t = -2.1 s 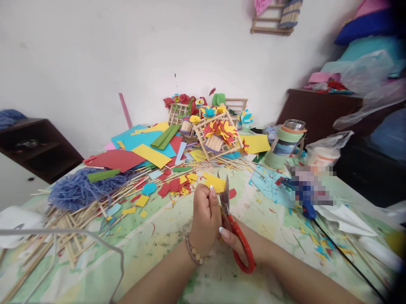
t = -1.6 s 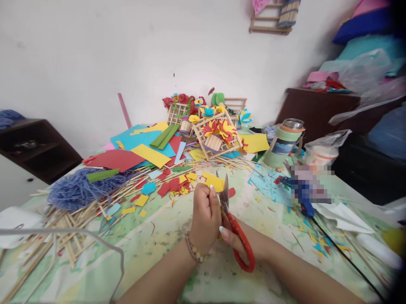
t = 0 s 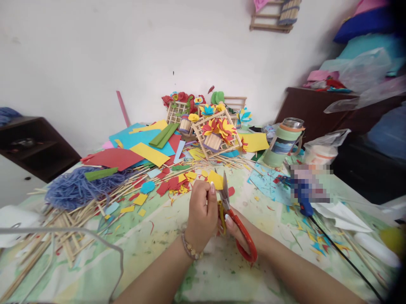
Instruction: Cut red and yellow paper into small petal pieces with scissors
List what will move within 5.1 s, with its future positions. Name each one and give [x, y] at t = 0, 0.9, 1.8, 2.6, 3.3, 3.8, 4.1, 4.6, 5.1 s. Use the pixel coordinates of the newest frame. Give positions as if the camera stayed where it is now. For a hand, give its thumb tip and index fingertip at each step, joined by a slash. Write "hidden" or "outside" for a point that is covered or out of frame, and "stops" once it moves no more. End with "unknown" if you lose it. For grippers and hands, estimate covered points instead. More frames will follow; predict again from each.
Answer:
scissors with red and yellow handles: [228, 210] [228, 206] [229, 204] stops
left hand: [211, 186]/[213, 199] [211, 181]/[212, 193] [213, 181]/[212, 196] [210, 177]/[209, 190] [211, 181]/[212, 192] [210, 181]/[212, 192] [213, 182]/[215, 192] [211, 181]/[211, 193] [212, 182]/[211, 194]
right hand: [224, 217]/[212, 217] [227, 212]/[225, 223] [227, 211]/[225, 218] [226, 210]/[229, 218] [228, 211]/[226, 218] [228, 211]/[227, 218] [230, 211]/[227, 218] [229, 208]/[233, 217] [229, 207]/[232, 217]

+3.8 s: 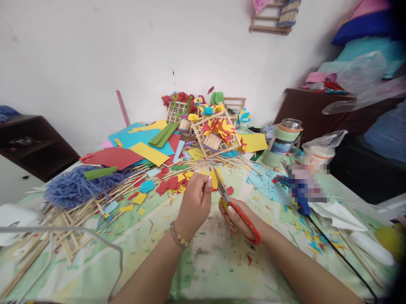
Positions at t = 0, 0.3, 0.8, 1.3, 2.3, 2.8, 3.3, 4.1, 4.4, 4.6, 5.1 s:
scissors with red and yellow handles: [228, 202] [228, 201] [229, 201] [229, 201] [240, 188] [242, 186] [243, 187] [241, 186] stops
small yellow paper piece: [214, 180] [216, 181] [215, 181] [215, 183] [214, 197] [208, 186] hidden hidden hidden hidden hidden
small red paper piece: hidden hidden hidden hidden hidden hidden hidden hidden [164, 183] [164, 184] [157, 177]
left hand: [209, 180]/[211, 191] [212, 182]/[214, 191] [210, 180]/[210, 192] [211, 181]/[210, 193] [212, 191]/[207, 201] [206, 184]/[210, 189] [219, 197]/[220, 200] [206, 187]/[209, 187] [163, 188]/[164, 178] [165, 191]/[165, 183] [158, 178]/[160, 177]
right hand: [226, 209]/[226, 217] [228, 209]/[225, 217] [228, 207]/[232, 216] [228, 206]/[231, 216] [237, 188]/[233, 204] [241, 184]/[233, 199] [241, 185]/[233, 200] [238, 185]/[232, 201] stops

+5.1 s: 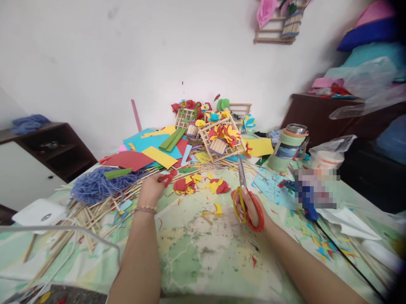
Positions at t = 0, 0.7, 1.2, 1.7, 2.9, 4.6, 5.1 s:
scissors with red and yellow handles: [244, 188] [249, 187] [249, 190] [254, 183] [258, 185] [262, 183] [253, 187]
small red paper piece: [166, 179] [225, 198] [229, 202] [229, 198] [234, 195] [238, 197] [234, 202]
left hand: [168, 179]/[169, 178] [230, 201]/[225, 189] [233, 204]/[229, 190] [233, 200]/[225, 189] [233, 195]/[225, 189] [237, 197]/[229, 198] [238, 199]/[232, 202]
right hand: [242, 187]/[236, 203] [229, 207]/[233, 194] [229, 210]/[235, 197] [236, 192]/[240, 191] [234, 203]/[241, 193] [242, 189]/[246, 188] [231, 197]/[240, 194]

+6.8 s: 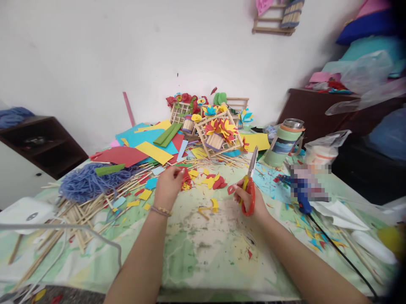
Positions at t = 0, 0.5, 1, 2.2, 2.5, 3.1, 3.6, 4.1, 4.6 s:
scissors with red and yellow handles: [249, 178] hidden hidden [223, 201] [225, 201] [226, 200] stops
small red paper piece: [232, 190] [228, 187] [223, 183] [203, 169] [211, 173] stops
small red paper piece: [184, 175] [177, 172] [174, 173] stops
left hand: [184, 170]/[185, 175] [180, 169]/[179, 173] [229, 183]/[219, 189] [209, 171]/[205, 187] [218, 175]/[212, 191] [223, 176]/[215, 192] stops

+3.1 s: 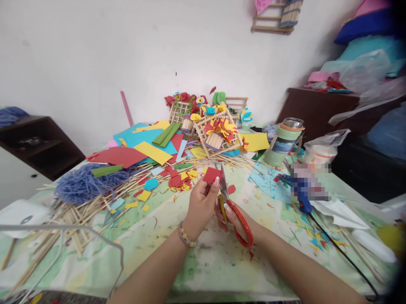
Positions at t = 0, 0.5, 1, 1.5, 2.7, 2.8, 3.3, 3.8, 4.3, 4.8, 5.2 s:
left hand: [224, 177]/[215, 193] [220, 177]/[212, 191] [221, 179]/[211, 194] [221, 178]/[213, 192] [221, 180]/[210, 194] [221, 181]/[211, 194] [221, 182]/[211, 193] [214, 176]/[207, 193] [216, 179]/[208, 194] [212, 177]/[209, 192] [213, 177]/[207, 196]
right hand: [224, 206]/[223, 218] [224, 206]/[222, 214] [225, 206]/[221, 213] [224, 205]/[222, 212] [228, 206]/[225, 212] [228, 207]/[225, 212] [228, 206]/[225, 212] [230, 208]/[226, 214] stops

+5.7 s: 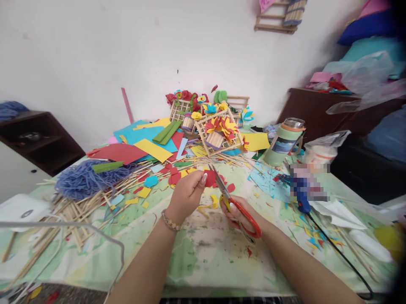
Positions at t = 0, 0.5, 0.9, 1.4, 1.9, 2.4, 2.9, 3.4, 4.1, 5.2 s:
scissors with red and yellow handles: [228, 198] [227, 199] [231, 197] [244, 191] [250, 188] [256, 188] [237, 188] [228, 198] stops
small red paper piece: [209, 178] [207, 178] [211, 182] [226, 206] [230, 192] [232, 190] [213, 170] [213, 170] [217, 174] [216, 174]
left hand: [210, 174]/[201, 191] [206, 173]/[200, 190] [212, 175]/[203, 192] [232, 189]/[219, 205] [234, 189]/[225, 199] [240, 196]/[228, 205] [221, 175]/[213, 190] [214, 175]/[211, 190] [223, 176]/[217, 191] [222, 176]/[217, 189]
right hand: [230, 207]/[228, 214] [227, 208]/[229, 214] [231, 202]/[229, 213] [230, 200]/[231, 208] [233, 190]/[234, 200] [236, 190]/[235, 199] [233, 193]/[227, 205] [225, 206]/[221, 212] [228, 208]/[223, 214] [228, 203]/[225, 212]

